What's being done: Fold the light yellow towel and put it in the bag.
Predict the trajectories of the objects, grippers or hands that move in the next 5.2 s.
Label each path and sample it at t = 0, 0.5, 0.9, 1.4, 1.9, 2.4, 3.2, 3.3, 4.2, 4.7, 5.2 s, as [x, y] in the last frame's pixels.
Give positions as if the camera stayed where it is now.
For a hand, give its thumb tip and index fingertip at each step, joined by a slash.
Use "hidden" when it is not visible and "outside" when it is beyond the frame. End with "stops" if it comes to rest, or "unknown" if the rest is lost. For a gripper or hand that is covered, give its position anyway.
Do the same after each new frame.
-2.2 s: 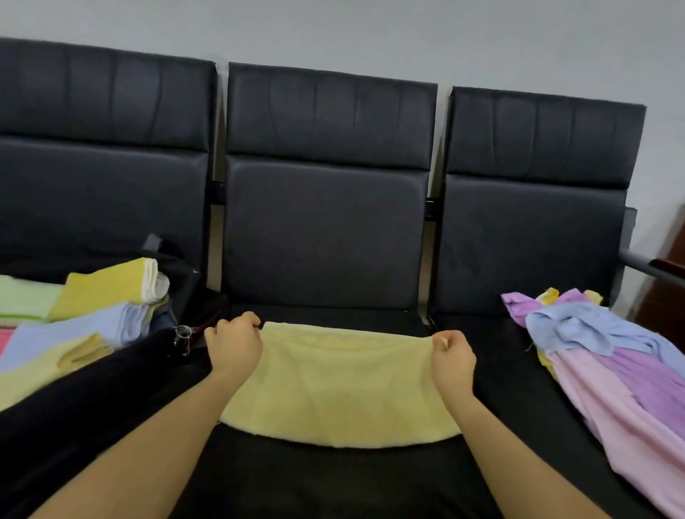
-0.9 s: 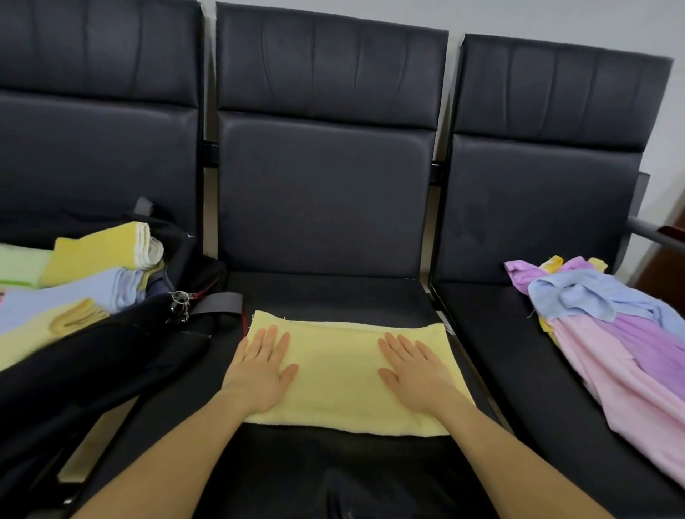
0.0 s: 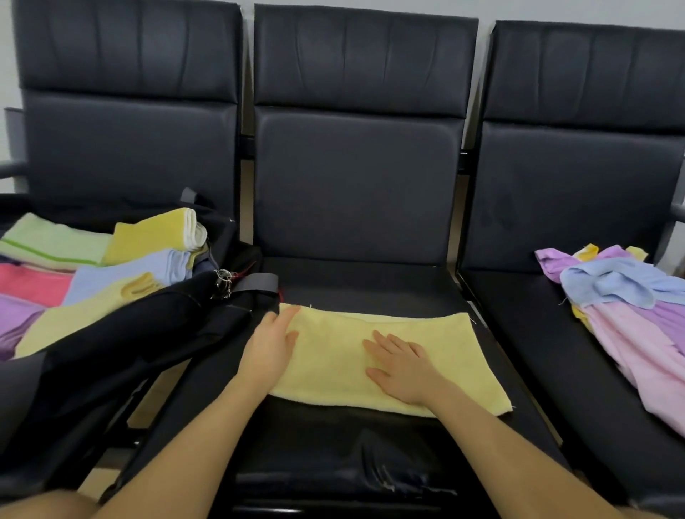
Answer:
light yellow towel: [359, 361] [347, 368] [394, 372] [373, 363] [364, 349] [365, 353] [366, 351] [365, 350] stops
left hand: [294, 327]/[297, 303] [334, 304]/[339, 281] [420, 350]/[420, 324] [348, 353]/[345, 331] [350, 348]/[345, 330] [346, 385]/[349, 375] [350, 390]/[340, 373] [352, 384]/[339, 365] [328, 338]/[326, 307] [327, 316]/[323, 295] [335, 319]/[332, 303]
right hand: [367, 365]/[362, 336] [368, 345]/[369, 327] [450, 326]/[443, 321] [390, 353]/[391, 335] [383, 339]/[378, 324] [388, 383]/[391, 376] [402, 383]/[397, 376] [403, 377]/[398, 374] [413, 359]/[414, 352] [410, 329]/[410, 318] [395, 333]/[405, 316]

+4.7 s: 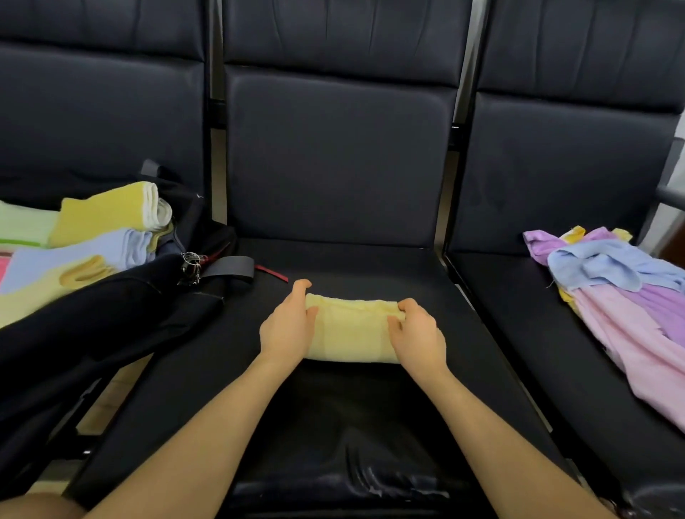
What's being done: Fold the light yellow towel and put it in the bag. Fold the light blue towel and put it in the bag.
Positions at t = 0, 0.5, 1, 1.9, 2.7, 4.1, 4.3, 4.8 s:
light yellow towel: [353, 331] [349, 333] [345, 338] [77, 210] outside outside outside hidden
left hand: [309, 302]/[304, 279] [317, 304]/[314, 288] [310, 311]/[309, 294] [18, 192]/[29, 179] outside [37, 209]/[45, 188] [183, 218]/[190, 195] [497, 264]/[495, 248]
right hand: [397, 314]/[398, 302] [382, 319]/[392, 300] [380, 327]/[372, 306] [133, 171]/[126, 157] outside [116, 211]/[129, 205] [254, 225]/[258, 214] [559, 284]/[553, 283]

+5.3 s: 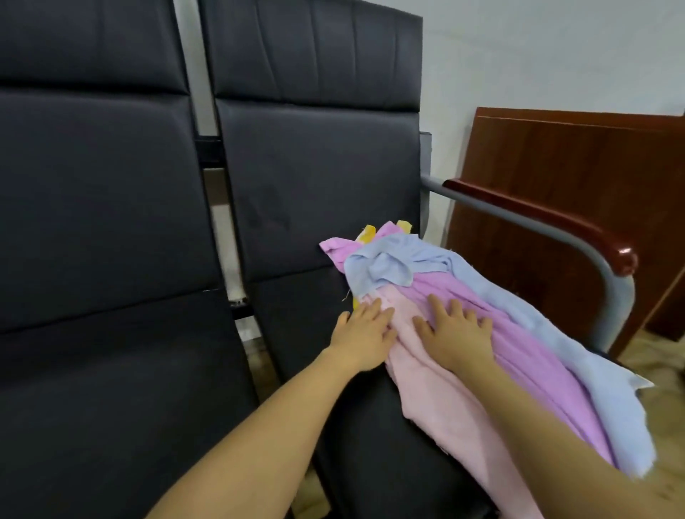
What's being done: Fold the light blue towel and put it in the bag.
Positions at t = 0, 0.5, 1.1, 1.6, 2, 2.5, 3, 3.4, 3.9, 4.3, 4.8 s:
light blue towel: [487, 294] [487, 294] [487, 294] [454, 295] [464, 305] [458, 311] [462, 322] [372, 416] hidden hidden outside
left hand: [392, 327]/[392, 306] [375, 351]/[372, 328] [349, 301]/[348, 284] [362, 278]/[360, 286] [333, 277]/[338, 294] [322, 288]/[322, 319] [314, 291]/[317, 299] [189, 276]/[195, 286] outside outside outside/[7, 435]
right hand: [418, 318]/[432, 297] [399, 333]/[410, 306] [389, 283]/[388, 272] [396, 274]/[394, 258] [378, 280]/[372, 263] [373, 301]/[369, 292] [354, 277]/[353, 286] [266, 310]/[273, 310] [146, 336]/[151, 331] outside [48, 439]/[54, 424]

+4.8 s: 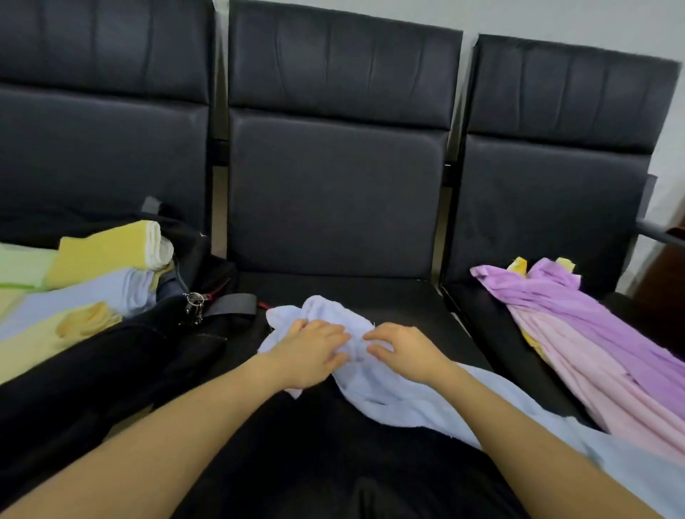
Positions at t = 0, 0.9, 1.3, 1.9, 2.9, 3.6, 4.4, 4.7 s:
light blue towel: [417, 398] [418, 396] [421, 404] [421, 409] [410, 394] [396, 379] stops
left hand: [348, 348]/[350, 333] [359, 367]/[346, 381] [332, 413]/[322, 397] [321, 310]/[328, 320] [318, 303]/[339, 301] [323, 280]/[318, 239] [287, 282]/[302, 269] [305, 274]/[298, 240]
right hand: [369, 344]/[362, 337] [401, 344]/[402, 330] [401, 345]/[407, 348] [394, 344]/[389, 352] [415, 301]/[416, 304] [454, 286]/[455, 265] [453, 290]/[452, 283] [460, 279]/[458, 269]

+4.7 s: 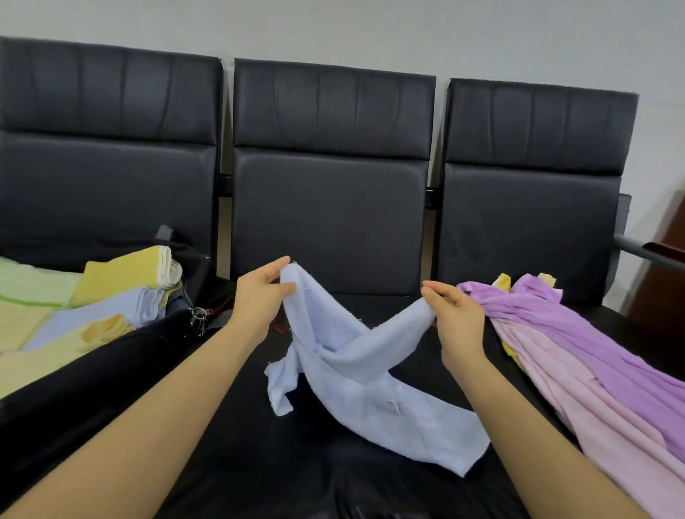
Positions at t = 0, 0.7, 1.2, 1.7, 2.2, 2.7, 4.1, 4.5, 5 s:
light blue towel: [364, 380] [350, 300] [352, 311] [357, 283] [359, 301] [359, 290] [365, 305] [364, 290] [357, 236]
left hand: [291, 287]/[287, 258] [251, 153]/[243, 133] [246, 176]/[248, 150] [237, 154]/[224, 115] [243, 154]/[245, 162] [230, 142]/[232, 155] [240, 177]/[240, 188] [270, 185]/[273, 188] [256, 188]/[259, 192]
right hand: [427, 289]/[425, 281] [445, 176]/[457, 144] [490, 181]/[485, 171] [504, 163]/[497, 143] [504, 170]/[509, 173] [516, 163]/[512, 149] [511, 170]/[500, 192] [474, 174]/[465, 191] [487, 187]/[469, 199]

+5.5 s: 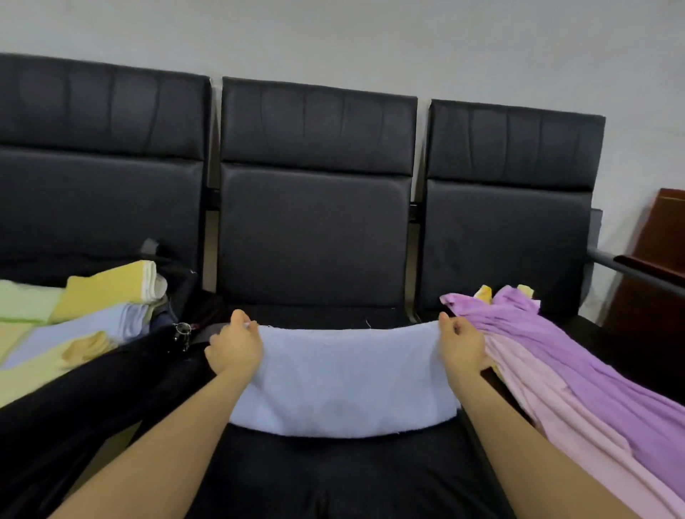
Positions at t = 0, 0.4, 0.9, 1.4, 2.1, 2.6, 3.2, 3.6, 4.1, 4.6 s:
light blue towel: [346, 381] [347, 380] [344, 374] [339, 387] [341, 411] [331, 412] [331, 418] [351, 419] [337, 410] [334, 402]
left hand: [246, 321]/[245, 329] [261, 324]/[256, 327] [267, 340]/[262, 324] [305, 383]/[293, 353] [252, 402]/[246, 364] [257, 384]/[259, 367] [316, 362]/[320, 354] [379, 386]/[387, 372] [310, 400]/[313, 378] [318, 404]/[335, 403]
right hand: [446, 314]/[440, 331] [433, 317]/[433, 334] [414, 310]/[416, 318] [376, 377]/[372, 349] [362, 401]/[357, 381] [340, 418]/[337, 389] [363, 391]/[362, 386] [406, 379]/[403, 371] [360, 398]/[359, 381] [349, 385]/[339, 374]

